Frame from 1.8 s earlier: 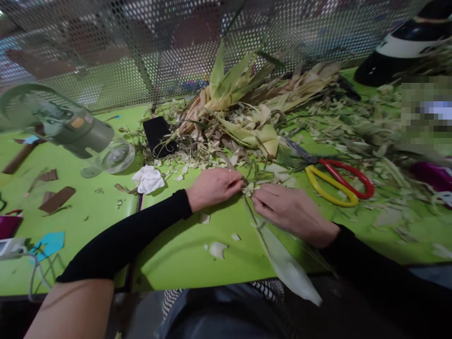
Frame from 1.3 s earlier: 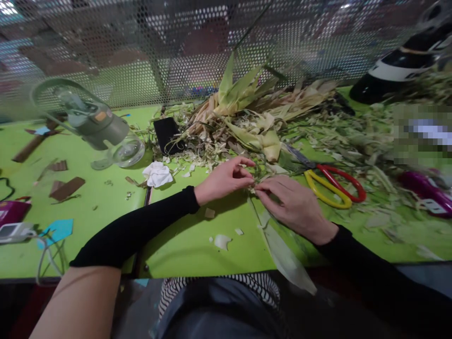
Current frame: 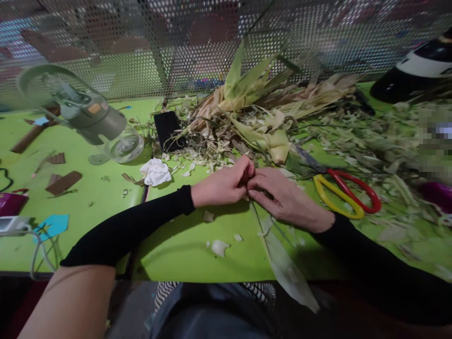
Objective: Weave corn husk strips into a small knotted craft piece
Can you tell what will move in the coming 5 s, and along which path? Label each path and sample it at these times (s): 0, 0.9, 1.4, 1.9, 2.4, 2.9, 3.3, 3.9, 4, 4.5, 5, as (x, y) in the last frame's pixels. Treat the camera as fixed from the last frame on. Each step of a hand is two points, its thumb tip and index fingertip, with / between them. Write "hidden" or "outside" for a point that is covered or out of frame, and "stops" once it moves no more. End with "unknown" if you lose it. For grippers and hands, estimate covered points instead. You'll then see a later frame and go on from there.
small knotted corn husk piece: (249, 187) (255, 188) (254, 189) (250, 187) (250, 187) (252, 186) (251, 187) (256, 190) (256, 193) (263, 183) (264, 188)
left hand: (246, 188)/(250, 176) (253, 183)/(250, 179) (252, 180)/(246, 184) (250, 179)/(246, 184) (245, 183)/(244, 180) (250, 182)/(248, 184) (243, 181)/(242, 184) (244, 185)/(242, 188) (245, 187)/(243, 190) (251, 174)/(242, 180) (263, 175)/(256, 184)
right hand: (248, 190)/(247, 193) (253, 178)/(255, 178) (252, 177)/(257, 178) (250, 183)/(252, 185) (252, 182)/(254, 186) (254, 181)/(255, 184) (256, 182)/(259, 187) (272, 188)/(266, 195) (270, 190)/(267, 200) (283, 173)/(283, 184) (281, 179)/(280, 193)

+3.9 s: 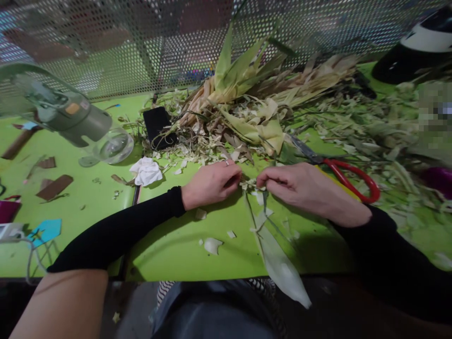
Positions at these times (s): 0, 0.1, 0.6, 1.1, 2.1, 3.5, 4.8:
small knotted corn husk piece: (249, 185) (250, 187) (253, 177) (254, 183) (245, 124) (220, 113) (222, 117)
left hand: (237, 180)/(236, 183) (238, 181)/(237, 184) (242, 168)/(233, 175) (253, 169)/(247, 179) (250, 131)/(236, 131) (222, 118)/(219, 127) (222, 129)/(218, 124)
right hand: (265, 181)/(259, 189) (263, 184)/(261, 194) (272, 166)/(274, 177) (269, 172)/(271, 187) (249, 66)/(257, 101) (223, 107)/(225, 115) (222, 106)/(226, 111)

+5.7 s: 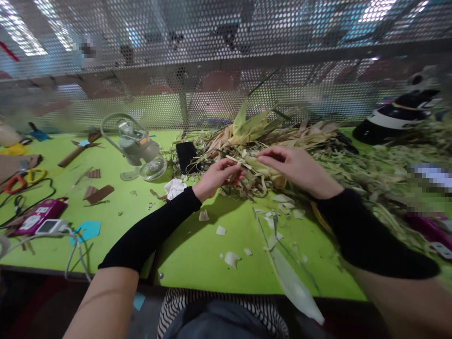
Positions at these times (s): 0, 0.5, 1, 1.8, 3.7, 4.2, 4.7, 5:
red and yellow handled scissors: (319, 216) (323, 205) (354, 205) (324, 216) (318, 217) (308, 213) (298, 210) (293, 208)
small knotted corn husk piece: (241, 163) (249, 174) (255, 181) (261, 186) (261, 189) (260, 189) (243, 168) (245, 171)
left hand: (242, 165)/(237, 167) (249, 175)/(245, 177) (258, 185)/(255, 187) (264, 191)/(259, 194) (264, 194)/(260, 196) (265, 195)/(260, 197) (251, 169)/(242, 167) (254, 172)/(244, 169)
right hand: (256, 157)/(257, 160) (331, 217)/(336, 214) (341, 212)/(347, 208) (311, 225)/(312, 220) (307, 228)/(306, 225) unknown

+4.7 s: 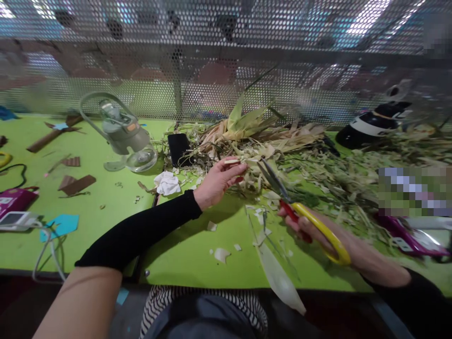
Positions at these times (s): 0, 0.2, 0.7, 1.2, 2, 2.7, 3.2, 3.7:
red and yellow handled scissors: (291, 206) (286, 204) (281, 221) (283, 177) (262, 180) stops
small knotted corn husk piece: (239, 163) (241, 165) (239, 162) (256, 174) (252, 186) (250, 184) (248, 190) (249, 180)
left hand: (247, 164)/(237, 162) (249, 167)/(239, 163) (247, 163)/(239, 161) (256, 176)/(249, 174) (257, 177)/(242, 192) (251, 177)/(242, 187) (256, 186)/(246, 191) (246, 180)/(241, 180)

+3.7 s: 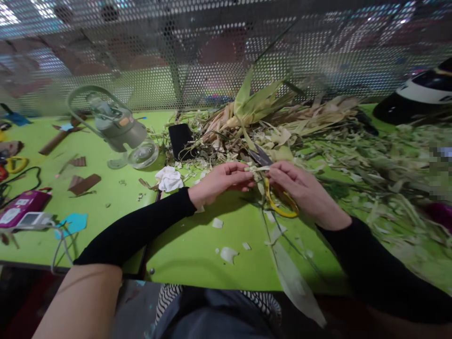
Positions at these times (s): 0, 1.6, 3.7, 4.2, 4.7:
red and yellow handled scissors: (271, 174) (283, 165) hidden (294, 167) (296, 173)
small knotted corn husk piece: (258, 172) (244, 161) (244, 176) (241, 154) (239, 153)
left hand: (255, 172)/(248, 173) (240, 159)/(241, 161) (239, 175)/(242, 179) (235, 157)/(237, 156) (238, 158)/(235, 154)
right hand: (260, 172)/(266, 180) (279, 176)/(297, 173) unknown

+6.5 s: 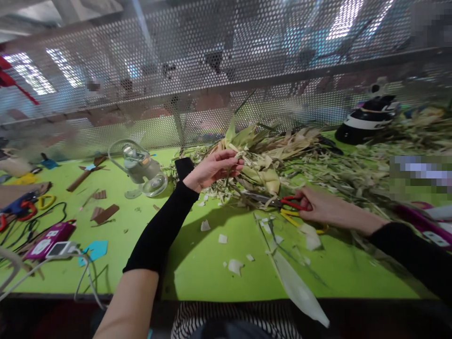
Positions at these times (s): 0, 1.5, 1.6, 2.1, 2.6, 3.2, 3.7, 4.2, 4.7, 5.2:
red and yellow handled scissors: (284, 204) (296, 205) (293, 202) (296, 202) (293, 193) (329, 201) (292, 188) (328, 177) (326, 184) (324, 187)
small knotted corn husk piece: (240, 156) (242, 163) (242, 163) (245, 169) (241, 159) (240, 154) (245, 160) (253, 162) (254, 164) (256, 167)
left hand: (238, 159)/(236, 156) (240, 172)/(245, 156) (242, 175)/(247, 158) (244, 180)/(251, 162) (241, 168)/(237, 162) (243, 161)/(240, 159) (244, 162)/(242, 161) (254, 167)/(252, 167) (255, 172)/(251, 172) (257, 174)/(253, 173)
right hand: (297, 210)/(296, 204) (295, 202)/(296, 228) (291, 200)/(286, 227) (295, 200)/(292, 225) (292, 199)/(309, 203) (237, 153)/(241, 157) (285, 184)/(293, 186) (319, 187)/(322, 183) (313, 196)/(312, 191) (320, 197)/(314, 198)

